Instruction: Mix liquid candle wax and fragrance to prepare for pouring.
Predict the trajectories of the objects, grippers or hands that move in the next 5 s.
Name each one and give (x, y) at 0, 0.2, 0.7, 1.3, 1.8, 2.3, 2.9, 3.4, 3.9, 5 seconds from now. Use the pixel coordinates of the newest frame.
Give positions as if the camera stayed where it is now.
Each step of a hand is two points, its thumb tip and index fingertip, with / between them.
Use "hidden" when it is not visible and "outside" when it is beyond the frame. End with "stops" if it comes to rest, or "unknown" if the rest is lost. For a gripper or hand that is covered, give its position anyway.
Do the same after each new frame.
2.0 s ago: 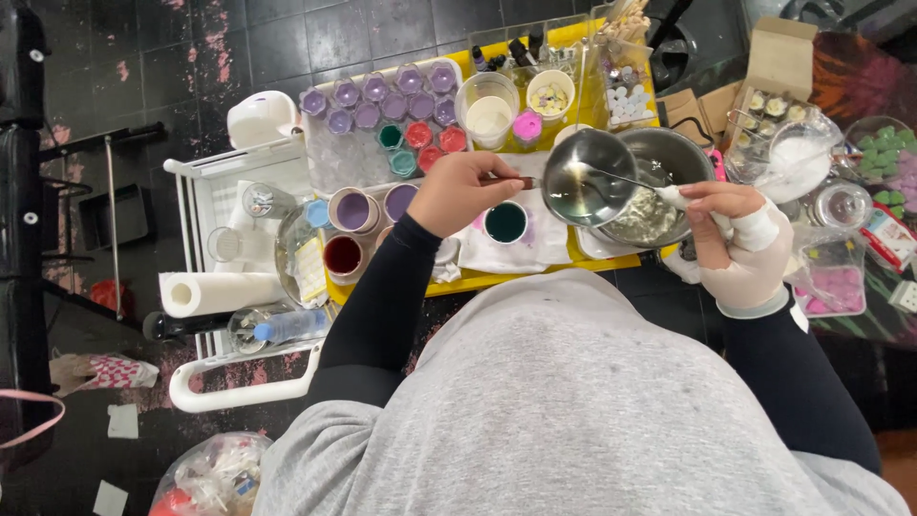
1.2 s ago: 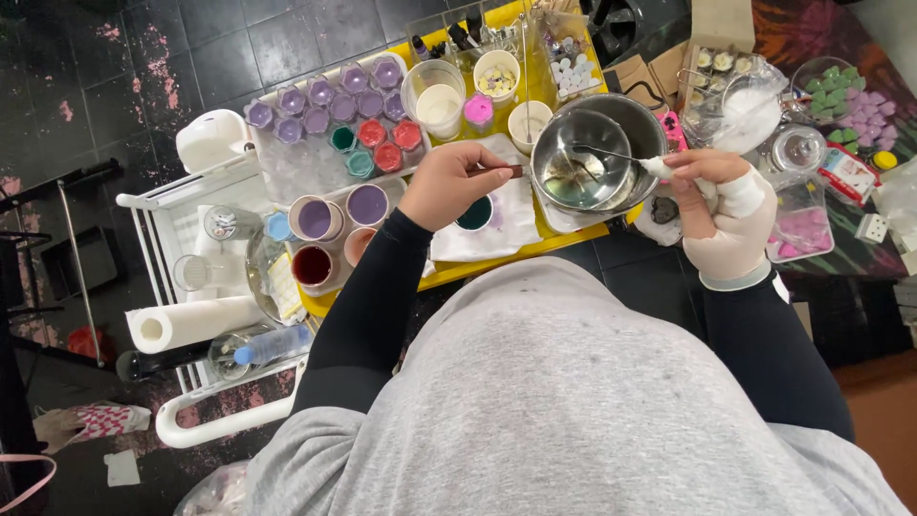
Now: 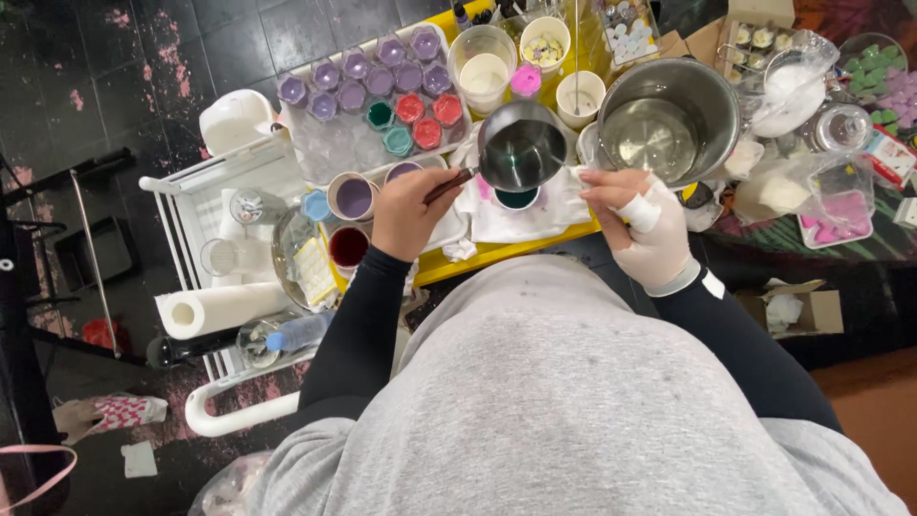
small steel saucepan with wooden handle: (520, 146) (518, 147) (513, 145) (514, 155) (515, 155) (513, 156) (514, 156) (513, 160) stops
thin metal spatula with white handle: (570, 169) (562, 177) (548, 189) (549, 190) (554, 204) stops
left hand: (459, 192)/(455, 173) (459, 194)/(454, 178) (459, 202)/(455, 187) (459, 209)/(459, 195) (456, 206)/(462, 194) (446, 208)/(461, 197) (451, 207)/(460, 198) (453, 211)/(460, 205) (456, 224)/(466, 209) (453, 215)/(459, 207)
right hand: (592, 196)/(591, 191) (580, 210)/(573, 205) (567, 217)/(549, 205) (568, 226)/(547, 218) (582, 239)/(559, 228) (573, 242)/(556, 234) (574, 237)/(560, 229) (575, 238)/(558, 230) (574, 232)/(563, 226) (578, 235)/(566, 229)

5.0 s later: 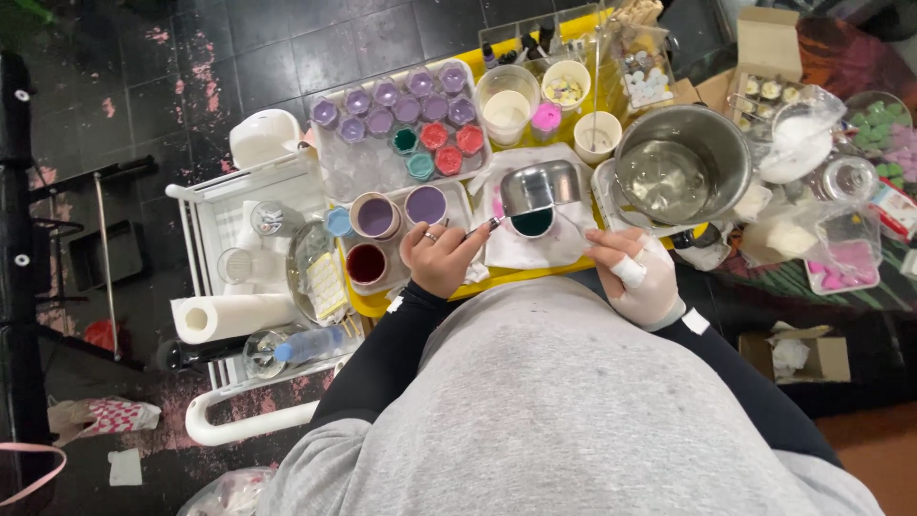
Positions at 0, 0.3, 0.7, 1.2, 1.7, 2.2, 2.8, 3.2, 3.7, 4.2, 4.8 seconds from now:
small steel saucepan with wooden handle: (539, 188) (539, 186) (538, 184) (535, 185) (537, 181) (537, 181) (537, 165) (561, 145) (673, 140) (648, 153) (650, 156)
thin metal spatula with white handle: (580, 229) (578, 230) (579, 236) (580, 234) (590, 233) (584, 235) (638, 236) (721, 195) (746, 198) (745, 168) (727, 164)
left hand: (477, 232)/(485, 225) (482, 232)/(487, 227) (478, 228)/(484, 222) (476, 231)/(483, 224) (478, 230)/(482, 221) (480, 229)/(484, 220) (484, 222)/(479, 208) (497, 207)/(488, 195) (596, 196)/(591, 184) (583, 188)/(576, 185) (587, 187)/(581, 183)
right hand: (599, 256)/(588, 250) (597, 252)/(585, 246) (597, 259)/(590, 255) (600, 262)/(590, 258) (606, 256)/(602, 251) (601, 253)/(593, 249) (653, 258)/(654, 261) (777, 237)/(796, 234) (822, 233)/(861, 233) (791, 198)/(810, 196) (766, 187)/(780, 181)

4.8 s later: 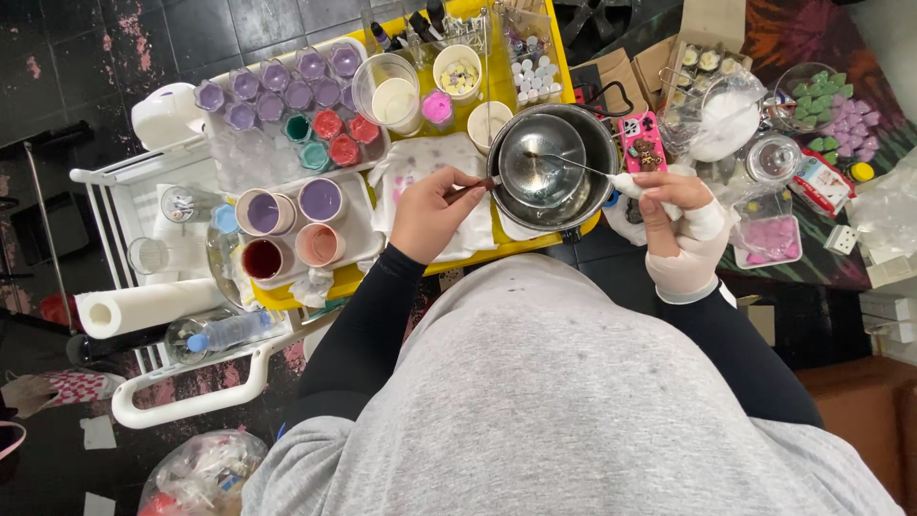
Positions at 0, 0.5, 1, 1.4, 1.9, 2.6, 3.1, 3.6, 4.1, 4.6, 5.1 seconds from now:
small steel saucepan with wooden handle: (542, 161) (543, 163) (543, 162) (546, 164) (548, 164) (544, 162) (546, 160) (546, 162) (543, 158) (469, 151) (440, 162)
thin metal spatula with white handle: (605, 175) (606, 172) (586, 190) (593, 180) (591, 183) (590, 175) (584, 185) (591, 180) (625, 166) (552, 180) (482, 207)
left hand: (478, 193)/(475, 188) (482, 194)/(477, 188) (482, 194)/(477, 187) (484, 195)/(480, 187) (487, 194)/(482, 187) (485, 195)/(482, 187) (487, 194)/(484, 186) (487, 196)/(484, 188) (478, 196)/(473, 187) (404, 201)/(397, 188) (385, 203)/(380, 190)
right hand: (641, 200)/(653, 194) (624, 187)/(632, 184) (594, 213)/(594, 208) (606, 198)/(606, 194) (597, 204)/(601, 200) (603, 200)/(597, 190) (596, 204)/(591, 196) (612, 193)/(606, 186) (648, 190)/(654, 186) (590, 199)/(596, 194) (504, 230)/(501, 226)

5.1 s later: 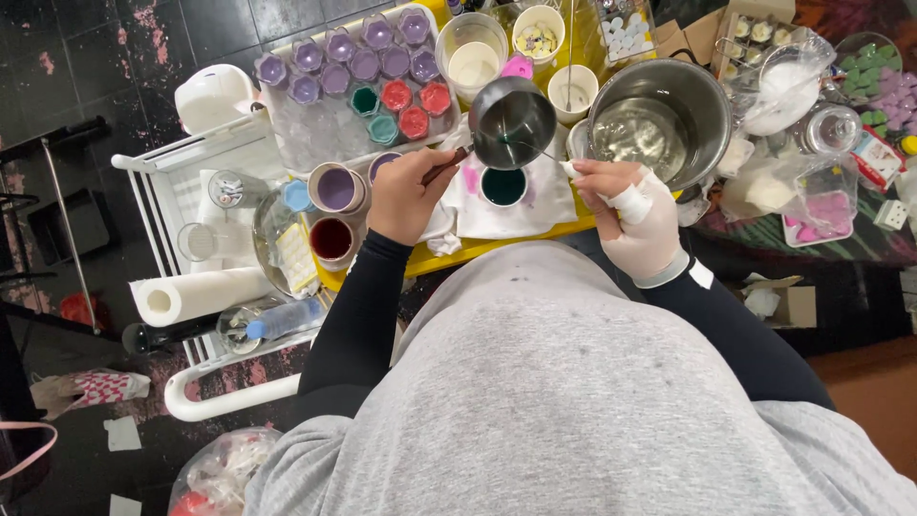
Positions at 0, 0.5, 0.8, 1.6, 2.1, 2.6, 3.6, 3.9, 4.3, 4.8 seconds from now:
small steel saucepan with wooden handle: (512, 123) (502, 132) (497, 135) (504, 159) (503, 157) (502, 154) (502, 152) (502, 153) (502, 151) (498, 141)
thin metal spatula with white handle: (563, 165) (537, 166) (525, 181) (536, 198) (539, 206) (540, 209) (542, 197) stops
left hand: (453, 168)/(449, 154) (440, 191)/(446, 178) (429, 196)/(442, 184) (431, 210)/(446, 203) (429, 208)/(445, 202) (431, 206)/(443, 200) (430, 204)/(441, 200) (431, 204)/(443, 199) (430, 203)/(440, 198) (430, 199)/(439, 192)
right hand: (584, 188)/(585, 183) (568, 214)/(545, 197) (557, 228)/(528, 213) (564, 235)/(539, 223) (562, 245)/(546, 236) (558, 249)/(547, 241) (560, 224)/(551, 215) stops

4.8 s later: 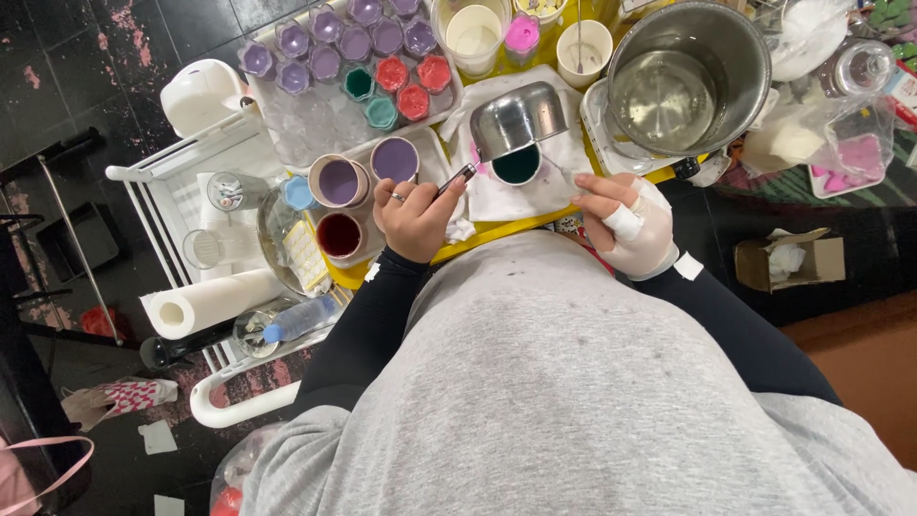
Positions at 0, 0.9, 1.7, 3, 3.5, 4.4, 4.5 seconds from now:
small steel saucepan with wooden handle: (517, 122) (516, 122) (516, 120) (500, 104) (499, 98) (508, 99) (508, 100)
thin metal spatula with white handle: (569, 175) (571, 184) (568, 181) (548, 168) (588, 163) (581, 177) (583, 178)
right hand: (591, 200)/(578, 197) (589, 219)/(581, 212) (588, 207)/(581, 201) (568, 196)/(547, 184) (619, 183)/(616, 181) (608, 198)/(607, 192) (610, 199)/(609, 196)

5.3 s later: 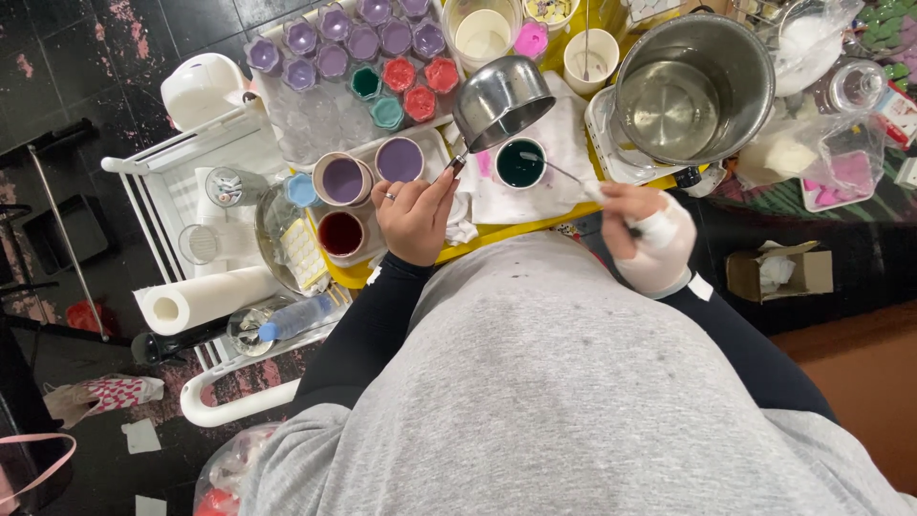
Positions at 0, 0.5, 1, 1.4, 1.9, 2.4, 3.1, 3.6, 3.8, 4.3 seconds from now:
small steel saucepan with wooden handle: (503, 103) (545, 65) (635, 63) (629, 77) (621, 80) (624, 76) (618, 75) (618, 75) (615, 76) (627, 67)
thin metal spatula with white handle: (582, 182) (676, 121) (743, 40) (724, 36) (698, 47) (696, 41) (670, 32) stops
left hand: (454, 184)/(450, 173) (487, 157)/(474, 145) (565, 109)/(557, 109) (570, 96)/(562, 105) (559, 96)/(546, 102) (555, 92)/(531, 75) (547, 90)/(505, 75) (544, 91)/(493, 76) (537, 95)/(487, 81) (511, 132)/(473, 117)
right hand: (606, 215)/(606, 211) (750, 139)/(770, 141) (785, 66)/(815, 54) (756, 46)/(777, 20) (733, 29)/(743, 1) (716, 19)/outside (709, 11)/outside (707, 17)/outside (706, 22)/outside outside

